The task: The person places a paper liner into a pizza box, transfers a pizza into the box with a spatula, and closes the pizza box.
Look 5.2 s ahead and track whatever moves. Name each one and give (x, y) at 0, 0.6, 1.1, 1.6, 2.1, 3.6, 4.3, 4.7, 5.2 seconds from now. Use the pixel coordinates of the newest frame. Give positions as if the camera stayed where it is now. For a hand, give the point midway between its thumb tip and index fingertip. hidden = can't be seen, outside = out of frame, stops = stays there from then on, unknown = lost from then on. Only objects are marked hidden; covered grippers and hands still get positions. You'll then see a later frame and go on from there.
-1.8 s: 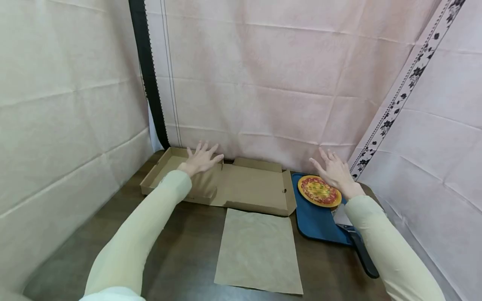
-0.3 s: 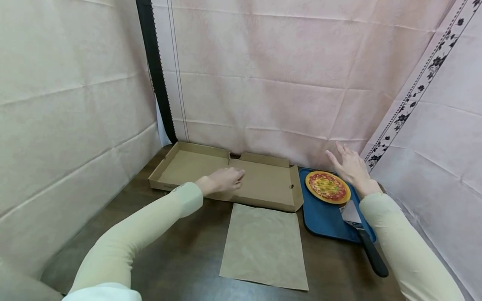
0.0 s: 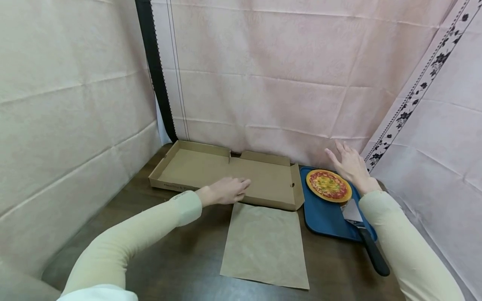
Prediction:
brown paper liner: (265, 244) (265, 244) (265, 244) (265, 244) (267, 245) (259, 232) (261, 215) (262, 205) (265, 197)
left hand: (243, 192) (235, 209) (239, 210) (241, 208) (239, 206) (239, 189) (239, 175) (236, 169) (235, 165)
right hand: (330, 145) (320, 156) (305, 184) (299, 192) (299, 193) (297, 191) stops

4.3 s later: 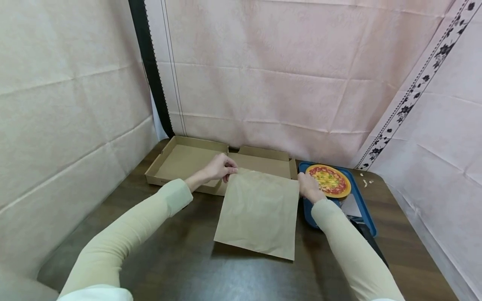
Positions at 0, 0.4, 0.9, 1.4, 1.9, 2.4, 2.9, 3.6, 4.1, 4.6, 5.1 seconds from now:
brown paper liner: (258, 212) (260, 202) (262, 194) (260, 183) (255, 176) (249, 172) (241, 167) (233, 160) (226, 156) (219, 153) (212, 149)
left hand: (236, 171) (234, 166) (232, 162) (225, 157) (219, 155) (211, 153) (204, 152) (194, 151) (186, 150) (180, 150) (175, 150)

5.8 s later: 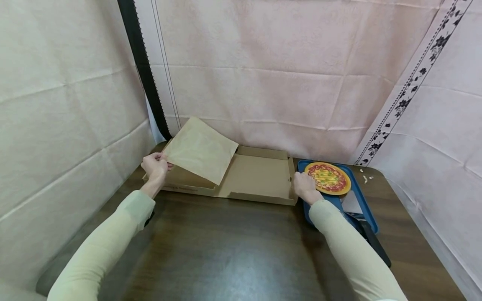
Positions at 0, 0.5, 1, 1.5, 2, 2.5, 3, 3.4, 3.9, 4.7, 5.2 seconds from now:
brown paper liner: (200, 150) (195, 150) (191, 150) (191, 152) (192, 155) (191, 159) (192, 163) (193, 165) (189, 167) stops
left hand: (164, 155) (159, 157) (156, 158) (155, 160) (156, 162) (157, 164) (156, 164) (158, 161) (159, 171) (182, 171) (242, 178)

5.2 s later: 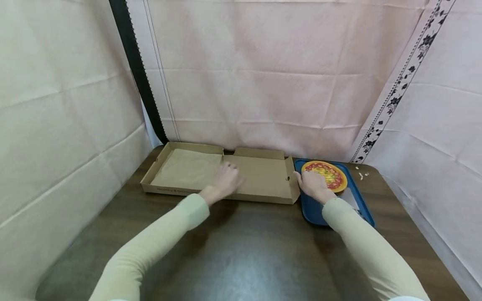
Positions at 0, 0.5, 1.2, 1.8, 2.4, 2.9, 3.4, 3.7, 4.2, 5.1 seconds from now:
metal spatula with black handle: (357, 211) (357, 211) (357, 211) (361, 219) (377, 210) (380, 204) (377, 204) (378, 203) (377, 204) (373, 201)
left hand: (240, 178) (298, 191) (309, 202) (306, 203) (304, 207) stops
right hand: (298, 180) (320, 177) (340, 200) (354, 221) (378, 215) (387, 208) (377, 213) (378, 213) (376, 213) (373, 211)

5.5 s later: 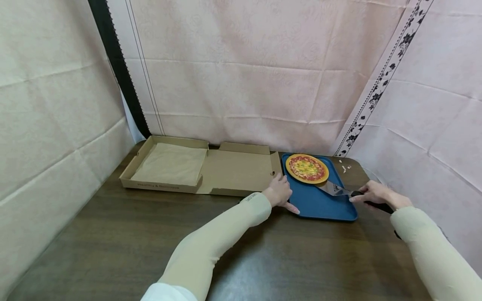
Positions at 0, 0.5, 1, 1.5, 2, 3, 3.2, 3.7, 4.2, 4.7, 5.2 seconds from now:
metal spatula with black handle: (353, 194) (350, 193) (347, 192) (344, 191) (341, 189) (337, 188) (336, 187) (333, 186) (331, 184) stops
right hand: (353, 203) (350, 202) (348, 201) (346, 199) (343, 198) (335, 195) (334, 195) (333, 193) (331, 192) (329, 192) (327, 192)

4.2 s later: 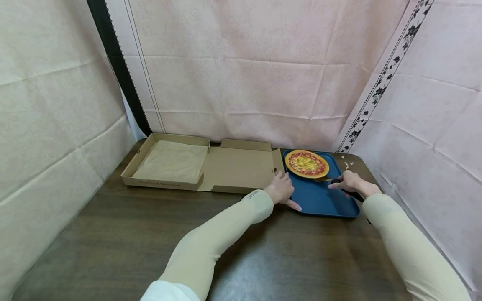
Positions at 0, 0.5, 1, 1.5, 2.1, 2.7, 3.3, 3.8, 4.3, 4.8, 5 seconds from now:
toy pizza: (307, 164) (307, 164) (307, 164) (307, 164) (311, 160) (308, 154) (302, 150) stops
metal spatula with black handle: (333, 181) (330, 181) (330, 181) (330, 183) (334, 182) (331, 175) (326, 172) stops
right hand: (333, 190) (331, 189) (329, 189) (329, 190) (332, 187) (330, 182) (325, 178) stops

